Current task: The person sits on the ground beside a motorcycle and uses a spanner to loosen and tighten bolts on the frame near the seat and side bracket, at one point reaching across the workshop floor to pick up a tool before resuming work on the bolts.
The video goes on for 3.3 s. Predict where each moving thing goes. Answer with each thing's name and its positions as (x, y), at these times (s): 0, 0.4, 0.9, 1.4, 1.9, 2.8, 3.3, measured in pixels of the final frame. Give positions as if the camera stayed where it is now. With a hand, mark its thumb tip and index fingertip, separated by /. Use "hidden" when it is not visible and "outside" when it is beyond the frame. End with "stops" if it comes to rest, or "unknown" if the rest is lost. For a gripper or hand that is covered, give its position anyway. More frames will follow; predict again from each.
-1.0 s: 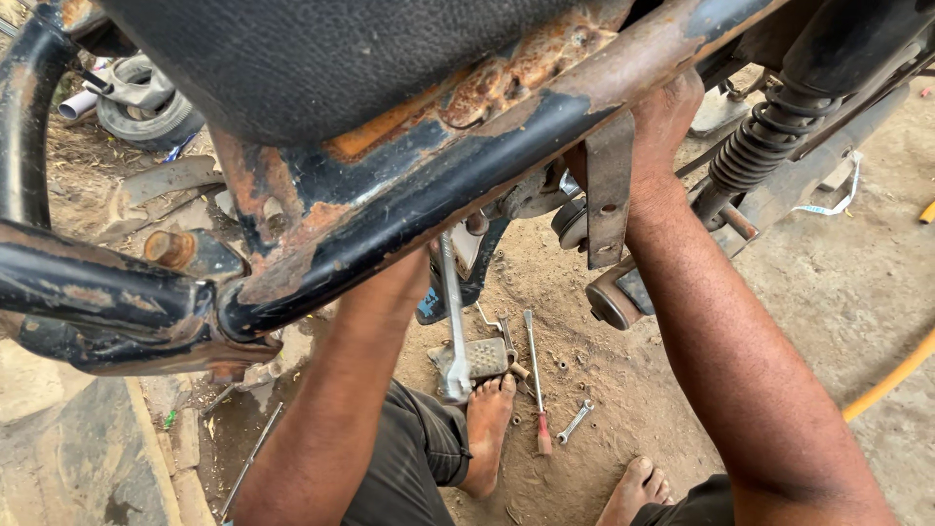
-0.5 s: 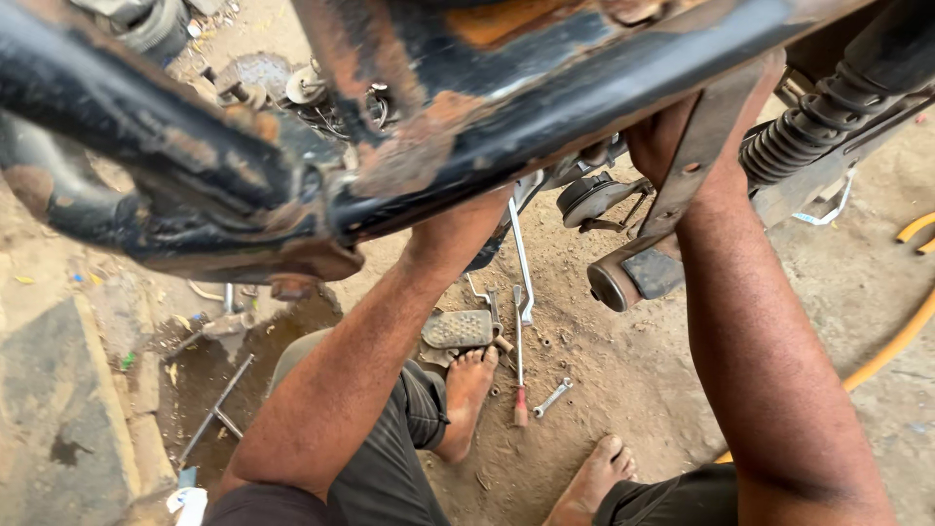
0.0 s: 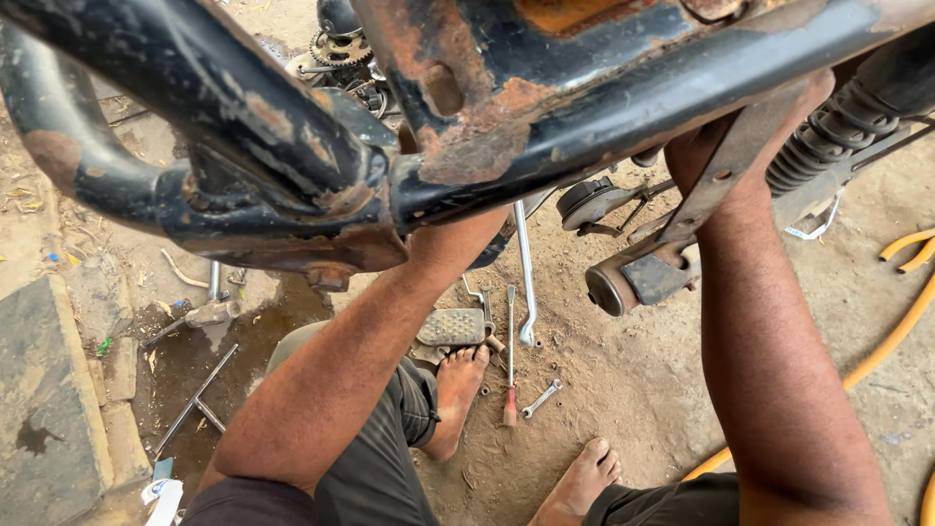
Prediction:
long silver ring spanner: (524, 266) (471, 248) (547, 262) (520, 253) (514, 259) (424, 218) (492, 253)
left hand: (496, 172)/(498, 167) (470, 151)/(468, 144) (515, 168)/(521, 155) (525, 156)/(520, 142) (535, 160)/(528, 149) (448, 125)/(448, 120) (473, 146)/(471, 143)
right hand: (695, 64)/(716, 67) (672, 95)/(720, 55) (673, 98)/(711, 47) (726, 72)/(708, 74) (725, 63)/(713, 74) (716, 67)/(699, 59) (736, 84)/(707, 70)

